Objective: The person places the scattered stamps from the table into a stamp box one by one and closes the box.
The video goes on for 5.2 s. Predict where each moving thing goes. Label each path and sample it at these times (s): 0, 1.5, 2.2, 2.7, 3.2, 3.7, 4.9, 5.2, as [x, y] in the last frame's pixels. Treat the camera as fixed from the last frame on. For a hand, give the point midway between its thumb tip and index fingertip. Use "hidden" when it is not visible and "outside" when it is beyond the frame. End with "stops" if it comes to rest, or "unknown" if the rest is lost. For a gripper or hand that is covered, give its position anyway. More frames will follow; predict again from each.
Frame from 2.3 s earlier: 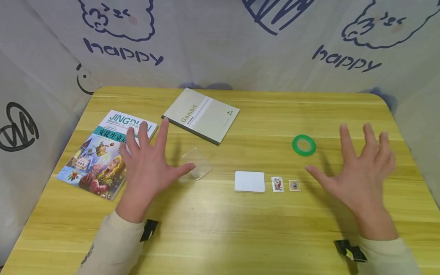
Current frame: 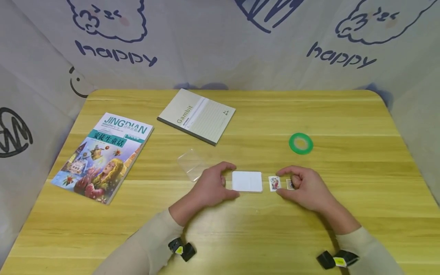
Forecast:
white stamp with red picture: [274, 183] [278, 183] [255, 181] [246, 180] [242, 181] stops
right hand: [273, 182] [275, 180] [255, 180] [246, 180] [242, 180] [241, 179] [278, 178] [285, 177]

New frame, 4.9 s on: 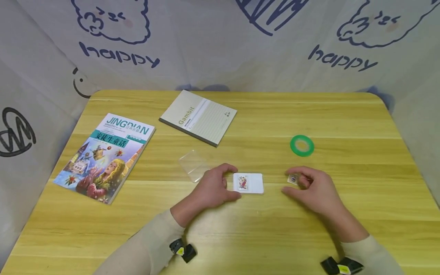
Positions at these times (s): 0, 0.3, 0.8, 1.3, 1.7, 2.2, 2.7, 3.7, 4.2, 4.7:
small tan stamp with round emblem: [293, 179] [293, 178] [293, 180] [292, 181] [291, 183] [292, 183] [281, 182] [258, 181] stops
right hand: [279, 179] [287, 178] [288, 178] [287, 179] [286, 181] [284, 182] [275, 180] [253, 178] stops

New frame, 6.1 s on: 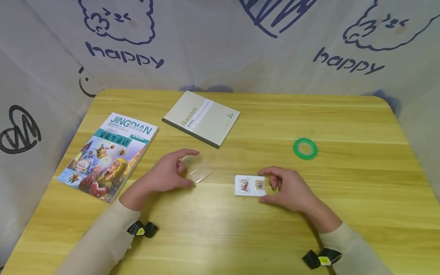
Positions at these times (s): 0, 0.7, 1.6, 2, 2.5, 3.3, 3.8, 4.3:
clear plastic box lid: [197, 168] [197, 169] [203, 173] [215, 165] [234, 167] [248, 181] stops
left hand: [198, 167] [193, 164] [195, 170] [206, 167] [224, 170] [237, 180] stops

